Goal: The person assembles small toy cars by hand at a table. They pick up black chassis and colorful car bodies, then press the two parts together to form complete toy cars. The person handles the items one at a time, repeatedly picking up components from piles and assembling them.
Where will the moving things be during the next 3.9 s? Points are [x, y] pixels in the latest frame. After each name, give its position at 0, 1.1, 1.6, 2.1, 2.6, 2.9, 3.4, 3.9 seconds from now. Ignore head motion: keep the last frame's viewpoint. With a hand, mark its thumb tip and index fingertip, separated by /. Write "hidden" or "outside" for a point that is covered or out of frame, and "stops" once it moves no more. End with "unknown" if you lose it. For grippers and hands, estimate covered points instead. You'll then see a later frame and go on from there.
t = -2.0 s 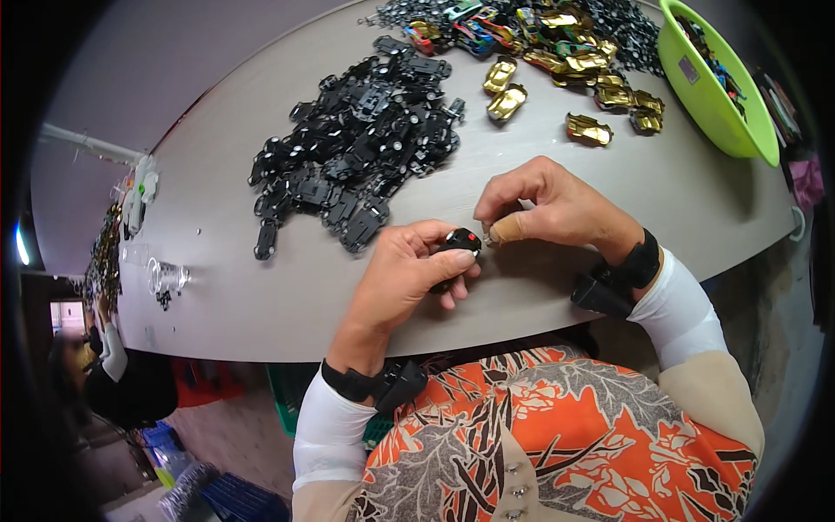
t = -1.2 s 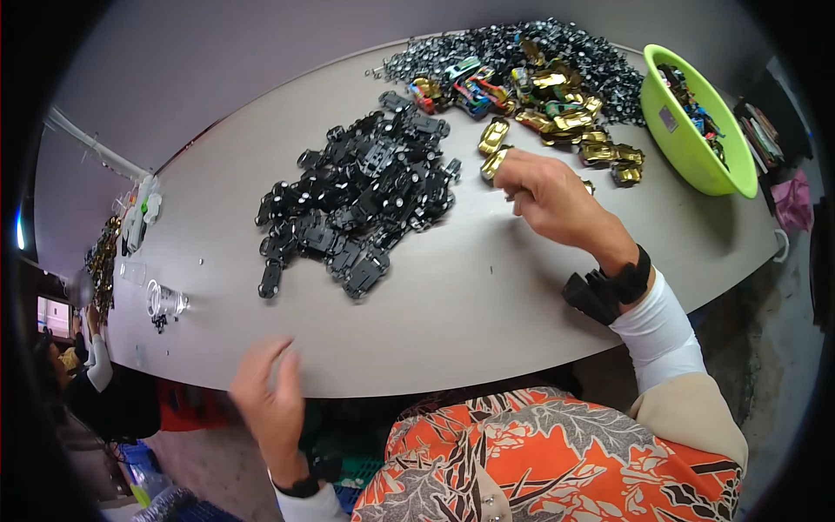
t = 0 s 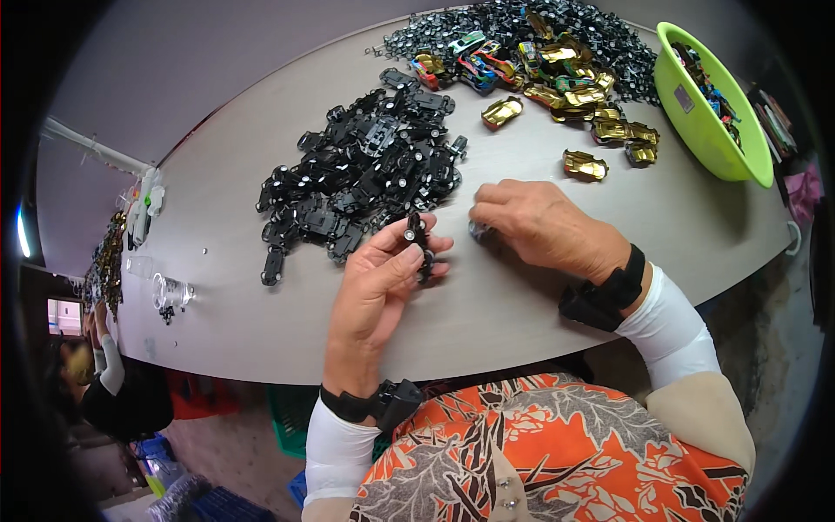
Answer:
blue and silver car body with gold inside: [480, 230] [474, 218] [467, 222] [461, 240] [466, 244] [473, 257] [468, 258] [468, 265]
black car chassis: [419, 245] [448, 242] [451, 245] [455, 244] [461, 247] [467, 260] [460, 271] [461, 279]
small metal tool: hidden hidden hidden hidden hidden hidden [494, 259] [487, 276]
left hand: [420, 250]/[425, 218] [445, 250]/[443, 205] [452, 254]/[448, 210] [459, 258]/[454, 213] [463, 257]/[462, 219] [471, 271]/[483, 250] [478, 285]/[477, 261] [482, 286]/[482, 275]
right hand: [506, 226]/[485, 220] [483, 237]/[482, 200] [480, 246]/[481, 220] [478, 258]/[462, 230] [473, 263]/[466, 239] [480, 258]/[479, 232] [506, 265]/[502, 262] [495, 273]/[487, 266]

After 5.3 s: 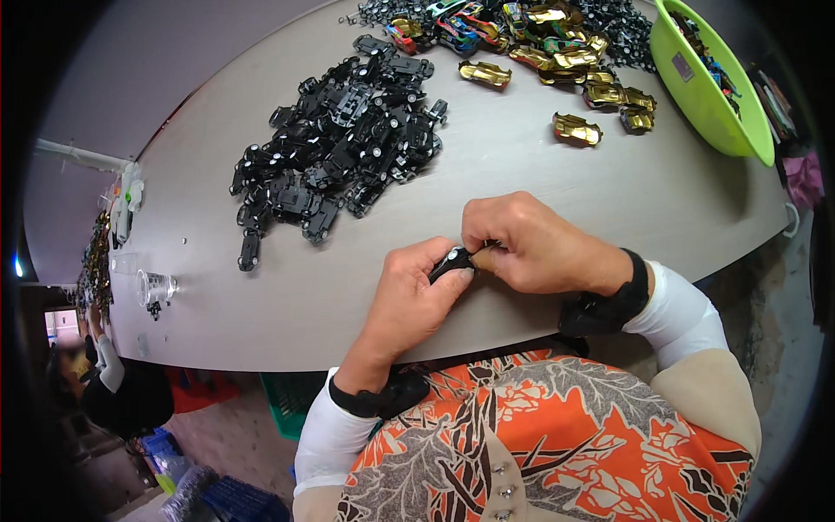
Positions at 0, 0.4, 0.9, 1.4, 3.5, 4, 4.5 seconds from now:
blue and silver car body with gold inside: [451, 253] [416, 300] hidden hidden hidden hidden hidden
black car chassis: [450, 265] [405, 309] hidden hidden hidden hidden hidden
red and white car body with gold inside: [484, 76] [484, 76] [474, 88] [478, 185] [447, 174] [444, 193] [451, 201]
black car chassis: hidden hidden hidden hidden [434, 199] [441, 209] [439, 221]
left hand: [469, 274]/[469, 266] [424, 317]/[427, 304] [299, 397]/[289, 383] [373, 206]/[357, 194] [432, 212]/[422, 164] [445, 221]/[438, 170] [457, 236]/[455, 194]
right hand: [484, 252]/[483, 251] [468, 275]/[452, 265] [492, 96]/[479, 72] [499, 165]/[498, 146] [470, 207]/[458, 164] [472, 218]/[444, 180] [485, 192]/[481, 180]

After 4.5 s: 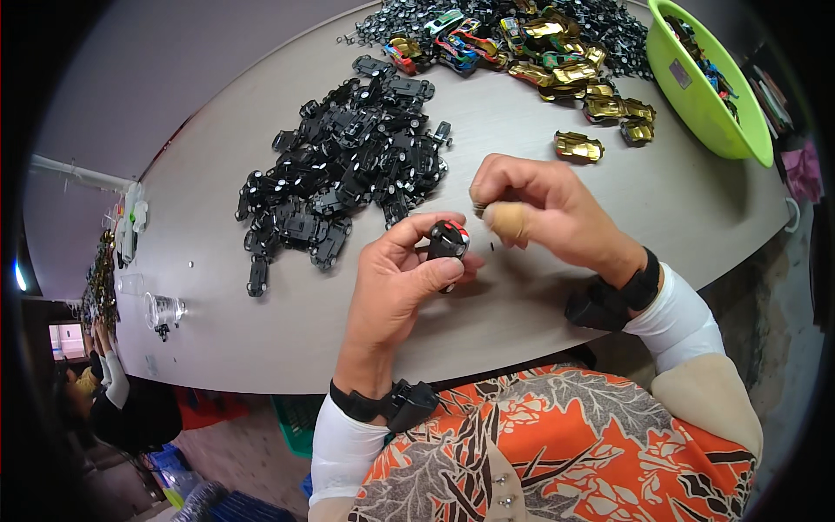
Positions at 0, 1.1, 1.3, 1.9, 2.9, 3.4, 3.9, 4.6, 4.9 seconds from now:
red and white car body with gold inside: [457, 232] [456, 252] [446, 248] [462, 258] hidden hidden hidden hidden hidden
black car chassis: [445, 248] [436, 234] [445, 255] [458, 268] hidden hidden hidden hidden hidden
yellow and red car body with gold inside: [578, 147] [578, 147] [578, 147] [578, 147] [522, 163] [483, 203] [479, 204] [501, 216] [499, 226]
black car chassis: hidden hidden hidden hidden hidden hidden [412, 246] [461, 247] [454, 234]
small metal tool: [480, 207] [477, 258] [490, 230] [482, 258] [530, 225] [551, 211] hidden hidden hidden
left hand: [464, 263]/[460, 220] [427, 232]/[424, 207] [448, 239]/[453, 218] [474, 270]/[475, 266] [334, 413]/[328, 387] [384, 218]/[365, 212] [397, 248]/[403, 225] [465, 268]/[460, 213] [471, 253]/[461, 207]
right hand: [490, 220]/[485, 208] [494, 258]/[476, 250] [501, 234]/[491, 229] [489, 260]/[482, 249] [520, 170]/[503, 121] [560, 209]/[523, 185] [508, 204]/[502, 201] [517, 222]/[489, 193] [517, 237]/[482, 206]

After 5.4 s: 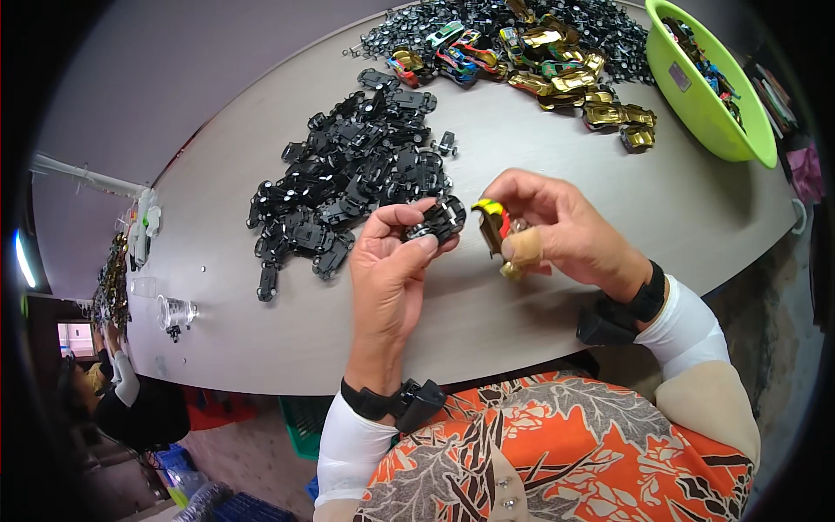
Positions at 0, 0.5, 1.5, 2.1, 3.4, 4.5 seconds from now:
yellow and red car body with gold inside: [497, 235] [481, 228] [487, 219] [471, 235] [481, 255] [470, 265]
black car chassis: [437, 222] [464, 234] [451, 240] [461, 242] [469, 272] [450, 255]
left hand: [432, 238]/[418, 211] [461, 250]/[450, 211] [461, 258]/[447, 207] [474, 264]/[463, 212] [491, 282]/[489, 268] [458, 244]/[455, 224]
right hand: [510, 252]/[484, 215] [489, 257]/[473, 223] [491, 251]/[486, 210] [483, 265]/[466, 224] [509, 263]/[501, 258] [503, 266]/[495, 260]

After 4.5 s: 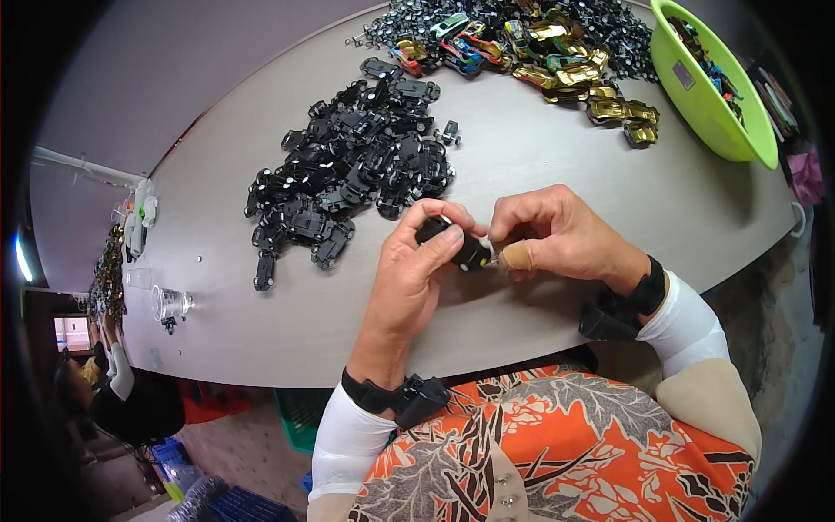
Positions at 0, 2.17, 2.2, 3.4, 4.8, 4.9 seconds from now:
yellow and red car body with gold inside: hidden hidden hidden [490, 235] [481, 199] [474, 206]
black car chassis: hidden hidden hidden [395, 270] [421, 233] [427, 233]
left hand: [461, 233]/[458, 213] [324, 417]/[315, 404] [318, 418]/[309, 404] [386, 275]/[389, 252] [415, 238]/[413, 201] [424, 240]/[420, 199]
right hand: [506, 257]/[498, 250] [523, 95]/[519, 90] [530, 82]/[527, 77] [509, 238]/[499, 230] [503, 221]/[496, 202] [483, 226]/[479, 202]

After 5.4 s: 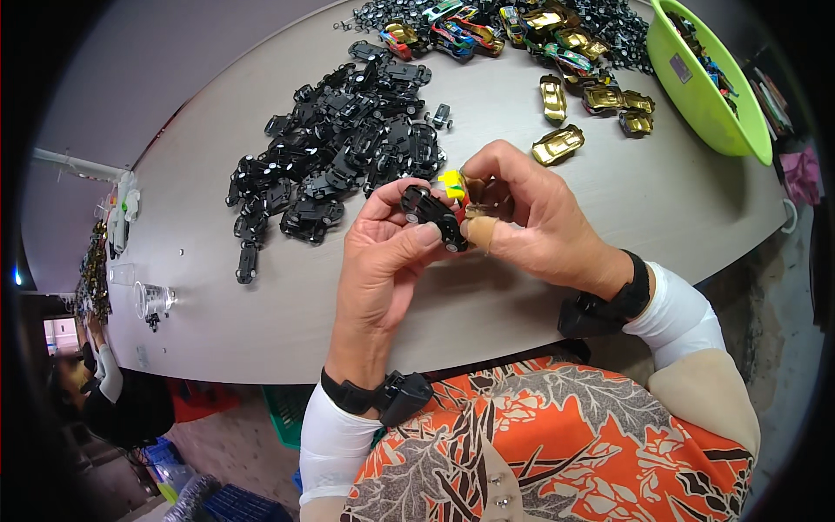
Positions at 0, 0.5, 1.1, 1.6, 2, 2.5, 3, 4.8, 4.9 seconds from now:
yellow and red car body with gold inside: [455, 196] [456, 209] [453, 215] [459, 223] [476, 256] [457, 240] [457, 234] [455, 250] [456, 251]
black car chassis: [433, 218] [439, 223] [445, 223] [450, 231] [465, 254] [447, 254] [447, 247] [454, 260] [455, 261]
small metal tool: hidden hidden hidden hidden [512, 220] [480, 248] [470, 242] [480, 263] [481, 264]
left hand: [433, 229]/[421, 183] [447, 242]/[435, 188] [455, 241]/[442, 195] [473, 249]/[473, 213] [467, 268]/[483, 240] [472, 268]/[465, 238] [458, 254]/[460, 235] [470, 266]/[473, 254] [470, 268]/[473, 256]
right hand: [473, 224]/[471, 191] [469, 235]/[449, 189] [465, 243]/[446, 199] [472, 224]/[473, 207] [488, 263]/[482, 229] [489, 254]/[491, 247] [478, 242]/[470, 237] [484, 264]/[489, 260] [484, 264]/[489, 261]

